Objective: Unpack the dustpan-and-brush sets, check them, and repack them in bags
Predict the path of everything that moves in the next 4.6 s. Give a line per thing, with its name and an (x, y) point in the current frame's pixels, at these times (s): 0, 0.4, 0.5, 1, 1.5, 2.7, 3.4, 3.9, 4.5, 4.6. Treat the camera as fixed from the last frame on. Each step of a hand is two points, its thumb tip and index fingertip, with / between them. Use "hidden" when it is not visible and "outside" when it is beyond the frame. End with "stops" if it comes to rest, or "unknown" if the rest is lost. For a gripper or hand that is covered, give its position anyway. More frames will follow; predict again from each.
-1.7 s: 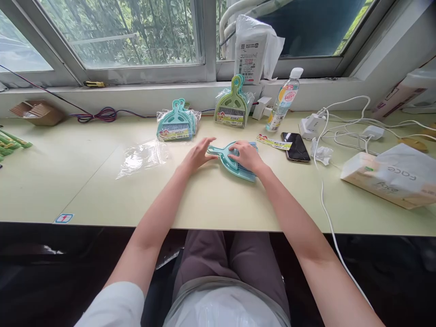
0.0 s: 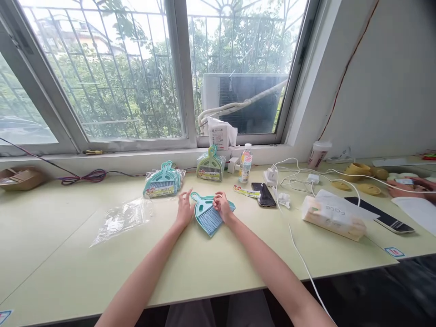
teal dustpan and brush set: (209, 214) (211, 212) (211, 212) (211, 208) (201, 202) (199, 201) (200, 205) (190, 189) (179, 191) (182, 193)
colorful label card: (247, 192) (247, 192) (247, 192) (247, 192) (238, 195) (209, 203) (205, 211) (194, 191) (182, 193) (185, 195)
colorful label card: (208, 175) (208, 175) (208, 175) (208, 175) (208, 175) (208, 175) (208, 175) (208, 175) (200, 177) (199, 174)
left hand: (194, 204)/(194, 194) (206, 203)/(198, 191) (206, 204)/(199, 193) (205, 202)/(201, 194) (196, 203)/(190, 193) unknown
right hand: (217, 202)/(218, 195) (217, 199)/(216, 200) (217, 197)/(216, 200) (228, 190)/(227, 199) (232, 200)/(230, 197) (213, 201)/(213, 197) (207, 209)/(211, 204) (218, 189)/(217, 185) (209, 184)/(203, 181) (209, 180)/(204, 178)

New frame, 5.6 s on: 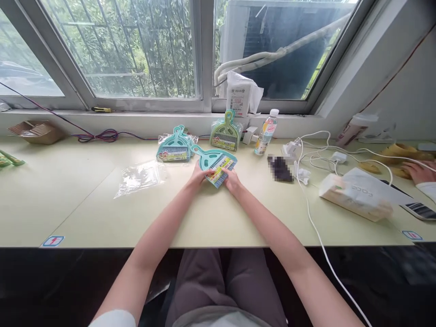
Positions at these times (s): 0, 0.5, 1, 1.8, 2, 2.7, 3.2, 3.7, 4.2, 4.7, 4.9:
teal dustpan and brush set: (217, 166) (217, 166) (221, 164) (219, 160) (213, 170) (212, 174) (214, 163) (217, 161) (224, 155) (222, 156) (228, 153)
colorful label card: (220, 169) (222, 169) (227, 165) (227, 162) (219, 171) (218, 174) (221, 165) (225, 164) (231, 162) (229, 163) (234, 159)
clear plastic bag: (142, 178) (142, 178) (142, 178) (178, 162) (172, 174) (176, 171) (187, 147) (200, 145) (217, 148) (220, 150) (228, 150)
left hand: (216, 172)/(209, 159) (214, 173)/(210, 159) (169, 158)/(167, 150) (185, 162)/(188, 159) (192, 167)/(187, 169) (182, 164)/(185, 160) (186, 153)/(170, 145) (196, 155)/(196, 151) (218, 165)/(224, 163) (222, 166)/(221, 160) (229, 171)/(228, 164)
right hand: (221, 168)/(224, 163) (224, 170)/(226, 166) (228, 168)/(232, 162) (229, 165)/(231, 158) (223, 172)/(225, 164) (220, 176)/(222, 168) (222, 168)/(223, 166) (225, 167)/(225, 165) (229, 164)/(231, 162) (228, 164)/(231, 161) (233, 162)/(235, 158)

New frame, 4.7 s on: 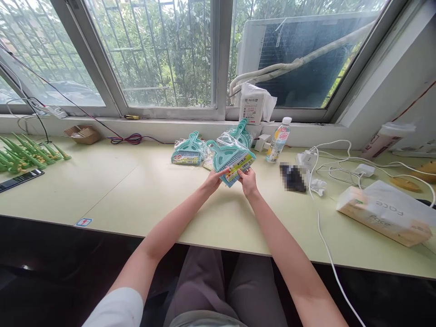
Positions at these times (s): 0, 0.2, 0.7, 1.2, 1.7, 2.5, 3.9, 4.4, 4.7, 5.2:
clear plastic bag: (229, 154) (237, 155) (237, 156) (233, 161) (232, 162) (224, 160) (225, 162) (227, 162) (229, 161) (233, 160)
left hand: (230, 170)/(230, 164) (236, 175)/(236, 168) (232, 172)/(237, 167) (227, 177)/(228, 165) (224, 178)/(227, 166) (216, 173)/(221, 166) (221, 173)/(224, 166) (224, 173)/(225, 161) (226, 172)/(230, 165) (228, 170)/(229, 163)
right hand: (237, 168)/(240, 166) (241, 167)/(244, 163) (242, 167)/(246, 162) (248, 162)/(246, 166) (249, 161)/(247, 161) (233, 169)/(240, 163) (232, 170)/(240, 161) (233, 171)/(243, 161) (234, 170)/(239, 167) (236, 170)/(241, 165)

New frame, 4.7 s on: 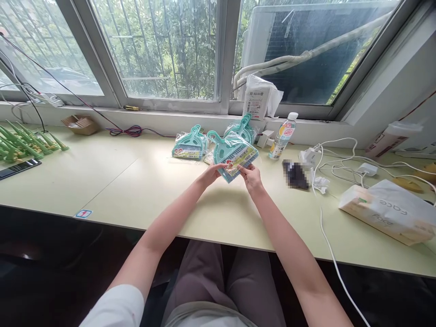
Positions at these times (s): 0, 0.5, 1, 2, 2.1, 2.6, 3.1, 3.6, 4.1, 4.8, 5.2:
teal dustpan and brush set: (233, 155) (238, 154) (237, 152) (229, 155) (229, 155) (233, 160) (235, 161) (230, 149) (180, 161) (191, 143) (188, 143)
colorful label card: (239, 161) (243, 161) (242, 160) (230, 163) (230, 164) (234, 168) (235, 172) (228, 162) (178, 171) (190, 152) (190, 153)
clear plastic bag: (233, 155) (238, 154) (237, 154) (229, 159) (229, 160) (233, 162) (234, 164) (229, 153) (180, 164) (191, 146) (189, 145)
left hand: (229, 166)/(233, 160) (231, 165)/(232, 157) (231, 167)/(228, 155) (216, 165)/(220, 161) (217, 165)/(221, 162) (222, 170)/(228, 170) (225, 168)/(230, 166) (216, 158)/(215, 156) (169, 168)/(172, 164) (180, 151)/(178, 148) (191, 157)/(188, 157)
right hand: (237, 165)/(242, 162) (239, 165)/(244, 160) (236, 165)/(242, 158) (251, 159)/(248, 159) (251, 159)/(247, 158) (251, 159)/(247, 159) (249, 165)/(251, 159) (240, 161)/(248, 158) (194, 172)/(193, 166) (202, 152)/(205, 146) (204, 148)/(206, 146)

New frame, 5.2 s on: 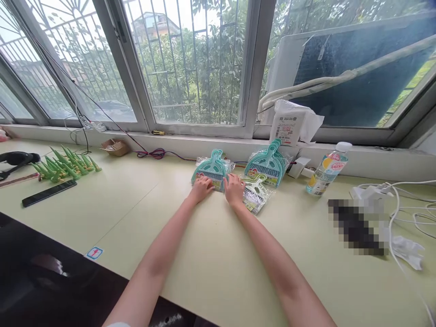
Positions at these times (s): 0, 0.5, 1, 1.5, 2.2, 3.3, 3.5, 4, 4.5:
colorful label card: (213, 183) (212, 180) (216, 175) (209, 182) (209, 182) (209, 182) (209, 182) hidden hidden
light green dustpan: (254, 193) (256, 199) (269, 217) (271, 218) (273, 222) (258, 198) (262, 198) (284, 200) (271, 198)
light green hand brush: (254, 195) (255, 200) (270, 217) (270, 218) (272, 221) (260, 198) (264, 198) (287, 202) (273, 199)
colorful label card: (251, 203) (253, 206) (270, 229) (272, 232) (276, 237) (277, 214) (282, 216) (305, 217) (294, 216)
clear plastic bag: (254, 197) (255, 203) (270, 223) (274, 224) (278, 229) (259, 200) (257, 198) (223, 181) (214, 209)
left hand: (212, 185)/(209, 185) (212, 182)/(210, 181) (214, 177)/(213, 175) (213, 183)/(212, 183) (198, 184)/(201, 183) (237, 189)/(237, 187) (242, 192)/(243, 188) (214, 184)/(215, 177) unknown
right hand: (227, 178)/(229, 174) (266, 194)/(269, 189) (279, 207)/(278, 201) (281, 207)/(278, 200) (284, 208)/(280, 200) (270, 208)/(265, 217) (273, 208)/(273, 209) (290, 205)/(294, 200) (282, 205)/(281, 204)

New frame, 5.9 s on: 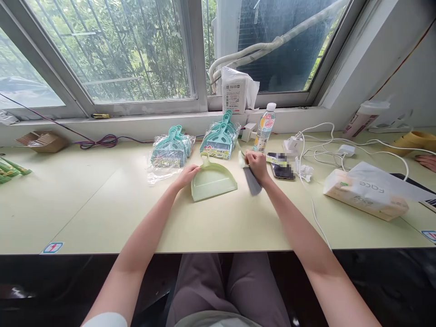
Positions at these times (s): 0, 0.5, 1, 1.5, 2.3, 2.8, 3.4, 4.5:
light green dustpan: (213, 181) (210, 182) (225, 184) (237, 186) (231, 179) (208, 162) (200, 159) (217, 159)
light green hand brush: (250, 176) (246, 186) (240, 180) (242, 187) (226, 179) (210, 163) (202, 159) (220, 162)
colorful label card: (277, 161) (277, 161) (277, 161) (277, 161) (277, 161) (272, 158) (241, 169) (216, 166)
left hand: (202, 167)/(204, 172) (199, 170)/(195, 175) (214, 176)/(211, 183) (213, 179)/(220, 178) (224, 176)/(223, 161) (201, 162)/(200, 159) (191, 158)/(192, 158) (213, 168)/(207, 156)
right hand: (248, 152)/(241, 162) (240, 174)/(246, 174) (233, 169)/(236, 168) (227, 180)/(229, 179) (226, 166)/(227, 160) (250, 163)/(255, 158) (234, 171)/(235, 169) (221, 168)/(221, 162)

